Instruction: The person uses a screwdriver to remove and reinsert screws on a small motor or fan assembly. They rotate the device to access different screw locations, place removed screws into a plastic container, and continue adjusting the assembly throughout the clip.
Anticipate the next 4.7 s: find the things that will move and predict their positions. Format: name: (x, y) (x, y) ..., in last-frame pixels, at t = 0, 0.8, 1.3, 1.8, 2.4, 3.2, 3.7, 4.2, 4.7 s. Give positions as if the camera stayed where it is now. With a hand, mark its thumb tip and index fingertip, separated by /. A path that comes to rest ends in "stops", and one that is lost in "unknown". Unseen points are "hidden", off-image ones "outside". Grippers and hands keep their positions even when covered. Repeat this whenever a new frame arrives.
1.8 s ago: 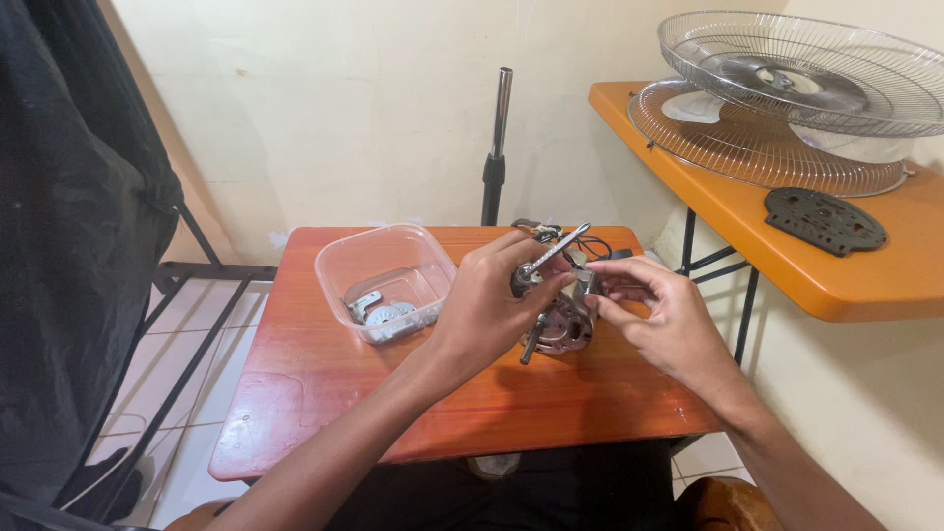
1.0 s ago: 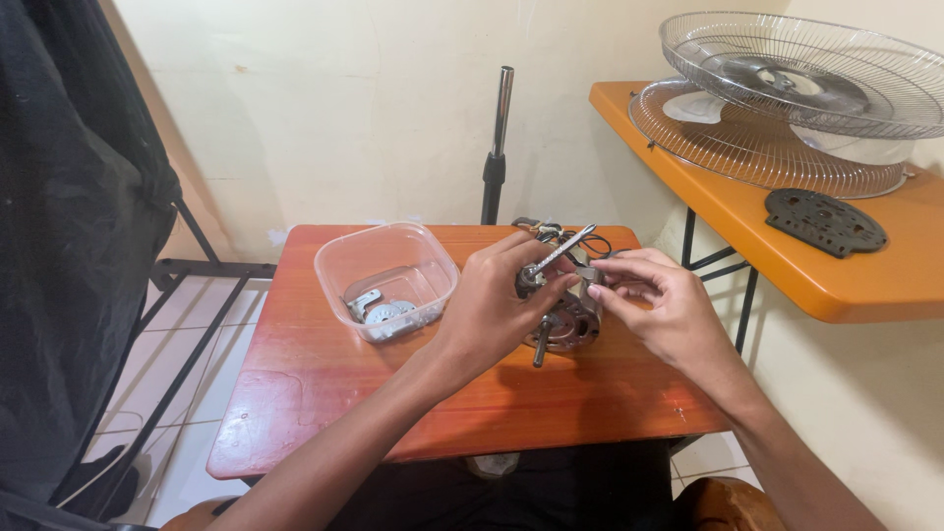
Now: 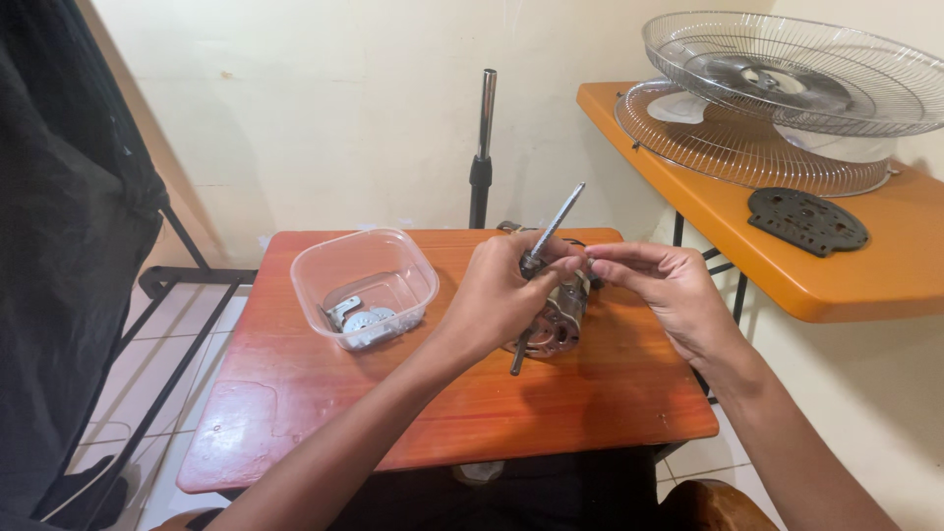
metal fan motor with wires: (558, 302) (563, 296) (540, 296) (541, 293) (548, 299) (530, 293) (530, 293) (531, 292) (541, 292)
red and black screwdriver: (533, 260) (537, 291) (484, 285) (500, 293) (520, 292) (498, 318) (495, 324) (507, 337) (502, 328)
left hand: (575, 262)/(572, 262) (561, 306)/(527, 273) (517, 302)/(525, 260) (540, 312)/(530, 281) (544, 295)/(538, 276) (505, 326)/(512, 302) (505, 326)/(497, 315) (489, 366)/(512, 326) (513, 347)/(497, 321)
right hand: (604, 270)/(591, 251) (588, 269)/(578, 258) (577, 300)/(564, 275) (576, 299)/(569, 278) (564, 312)/(565, 271) (563, 309)/(569, 272) (561, 308)/(568, 270) (564, 308)/(570, 272) (550, 329)/(577, 264)

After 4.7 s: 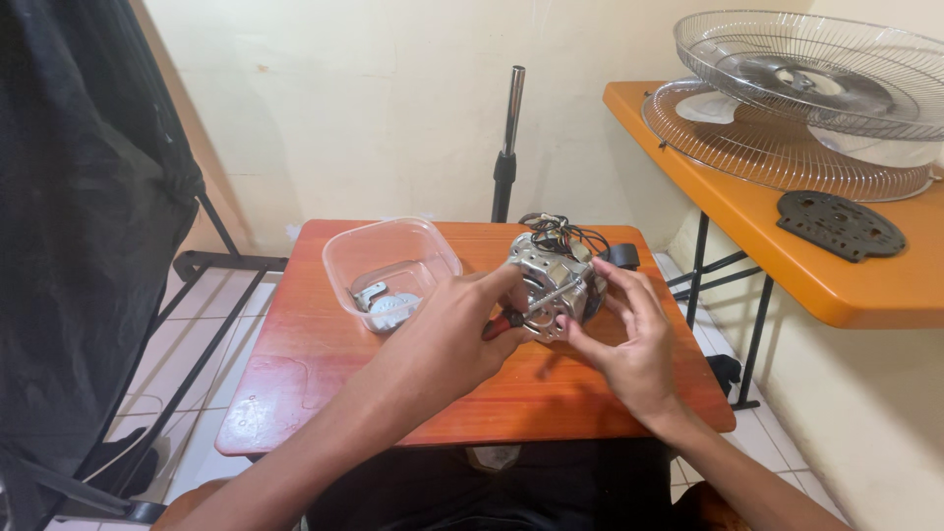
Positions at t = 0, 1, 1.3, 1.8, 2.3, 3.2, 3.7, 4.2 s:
red and black screwdriver: (516, 317) (506, 300) (509, 301) (513, 304) (507, 306) (507, 306) (511, 309) (523, 312)
left hand: (527, 336)/(512, 310) (520, 321)/(514, 281) (506, 319)/(512, 293) (509, 324)/(510, 301) (500, 322)/(507, 295) (494, 326)/(510, 294) (518, 327)/(513, 291) (511, 335)/(529, 296)
right hand: (563, 322)/(591, 259) (552, 310)/(604, 278) (547, 311)/(600, 289) (549, 314)/(599, 277) (606, 287)/(598, 269) (604, 281)/(597, 265) (600, 273)/(594, 263) (602, 273)/(597, 270)

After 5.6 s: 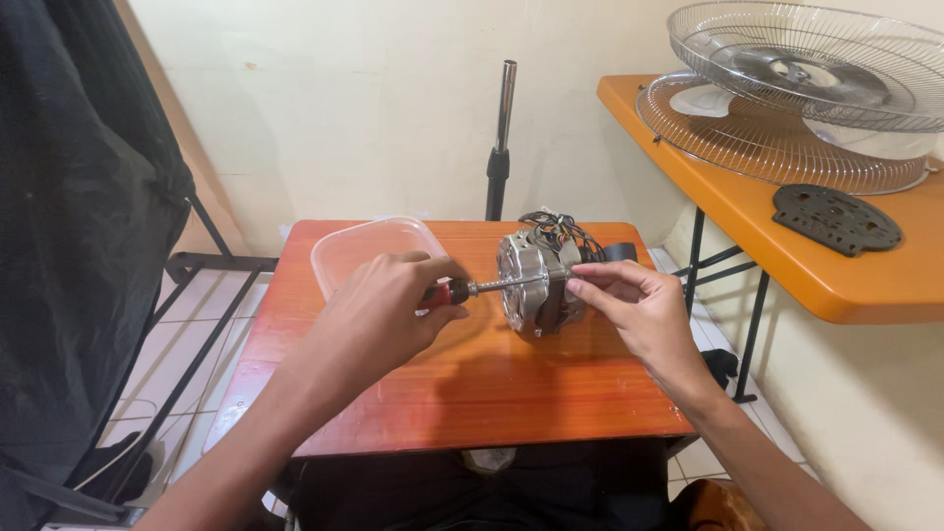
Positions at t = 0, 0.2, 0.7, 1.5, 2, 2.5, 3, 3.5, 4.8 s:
red and black screwdriver: (460, 291) (464, 286) (485, 285) (471, 300) (501, 289) (469, 299) (478, 298) (485, 293) (501, 307)
left hand: (462, 310)/(461, 288) (466, 298)/(463, 278) (442, 296)/(473, 271) (466, 326)/(479, 289) (454, 313)/(491, 284) (465, 316)/(480, 282) (464, 314)/(483, 292) (477, 318)/(514, 282) (488, 295)/(499, 304)
right hand: (577, 289)/(574, 272) (580, 284)/(575, 270) (584, 281)/(581, 272) (581, 276)/(577, 270) (585, 294)/(571, 273) (543, 321)/(570, 275) (526, 316)/(582, 268) (535, 316)/(588, 269) (537, 329)/(584, 264)

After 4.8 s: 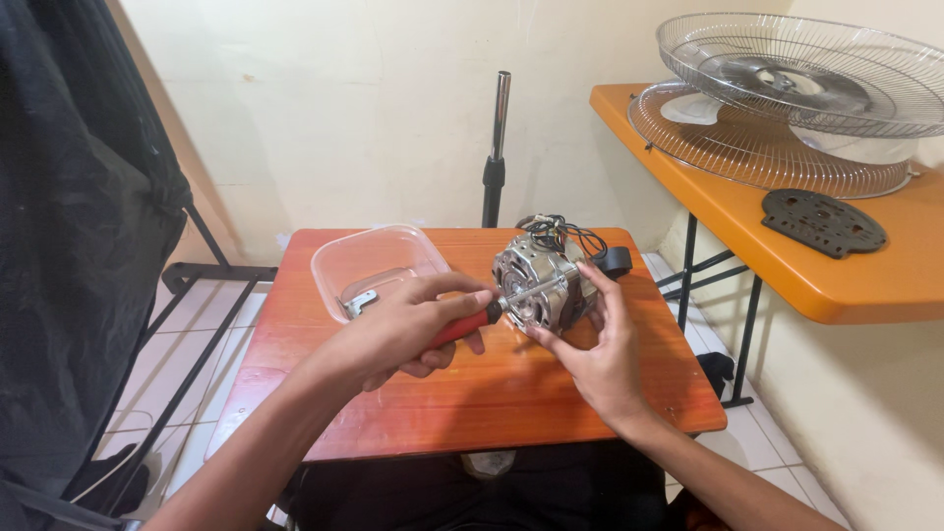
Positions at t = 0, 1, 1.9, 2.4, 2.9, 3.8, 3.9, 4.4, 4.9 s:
left hand: (482, 297)/(494, 305) (502, 315)/(509, 298) (480, 339)/(519, 290) (493, 311)/(509, 287) (494, 326)/(511, 288) (501, 319)/(514, 298) (505, 320)/(518, 299) (502, 333)/(515, 288) (486, 346)/(516, 284)

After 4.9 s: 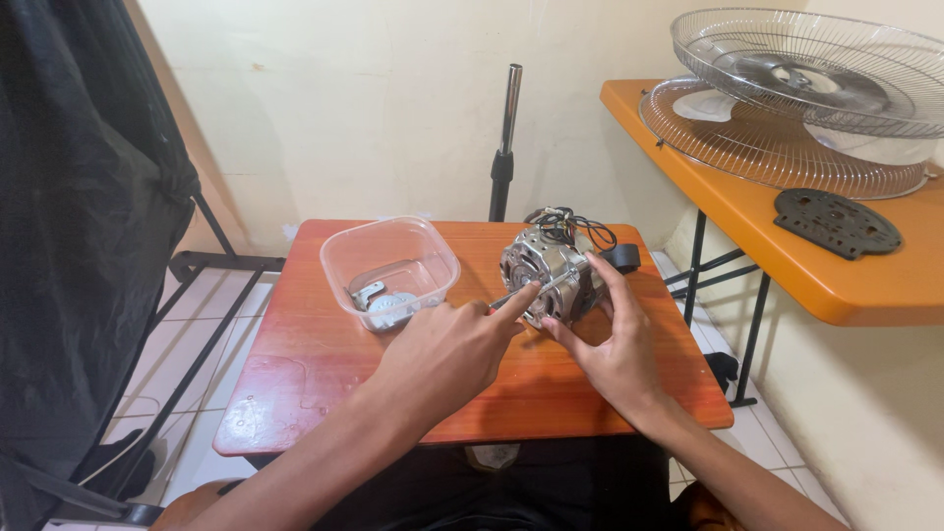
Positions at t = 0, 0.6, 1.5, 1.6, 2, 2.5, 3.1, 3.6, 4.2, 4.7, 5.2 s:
metal fan motor with wires: (550, 276) (557, 283) (551, 293) (550, 296) (545, 293) (547, 282) (549, 267) (571, 217) (577, 214) (557, 232) (547, 266)
red and black screwdriver: (509, 302) (482, 288) (490, 284) (486, 282) (478, 274) (468, 250) (466, 225) (516, 136) (543, 126) (495, 159) (479, 216)
left hand: (495, 341)/(526, 279) (499, 303)/(503, 271) (506, 330)/(500, 270) (502, 319)/(497, 268) (484, 300)/(479, 264) (483, 279)/(472, 233) (492, 251)/(467, 199) (538, 163)/(514, 116) (558, 161)/(538, 109) (520, 197)/(490, 148) (501, 249)/(478, 200)
right hand: (545, 323)/(588, 255) (543, 328)/(593, 262) (613, 297)/(587, 256) (604, 302)/(585, 259) (574, 342)/(575, 259) (595, 292)/(587, 243) (602, 246)/(578, 228) (620, 158)/(571, 219) (622, 146)/(563, 193) (563, 264)/(575, 207) (524, 320)/(581, 220)

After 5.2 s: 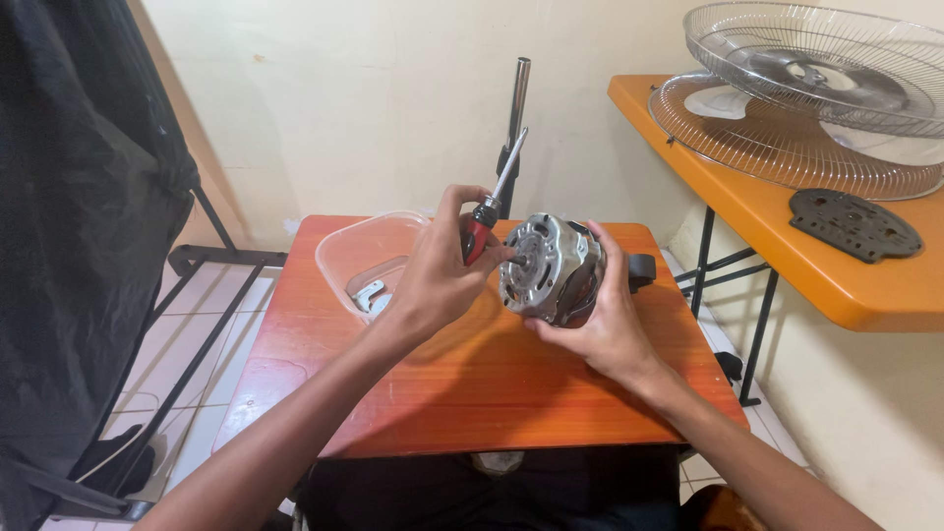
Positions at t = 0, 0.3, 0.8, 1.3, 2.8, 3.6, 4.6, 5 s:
metal fan motor with wires: (555, 268) (550, 271) (534, 279) stops
red and black screwdriver: (485, 215) (482, 226) (469, 263) (458, 310) (467, 312) (463, 313) (453, 315) (453, 315)
left hand: (507, 251)/(484, 200) (506, 256)/(482, 208) (489, 282)/(471, 253) (472, 325)/(497, 292) (470, 335)/(479, 312) (458, 337)/(449, 305) (444, 318)/(451, 309) (444, 316)/(449, 310)
right hand: (530, 323)/(590, 221) (526, 331)/(587, 229) (535, 320)/(558, 237) (544, 324)/(563, 268) (549, 330)/(577, 292) (545, 329)/(574, 291) (545, 327)/(577, 269) (556, 314)/(579, 281)

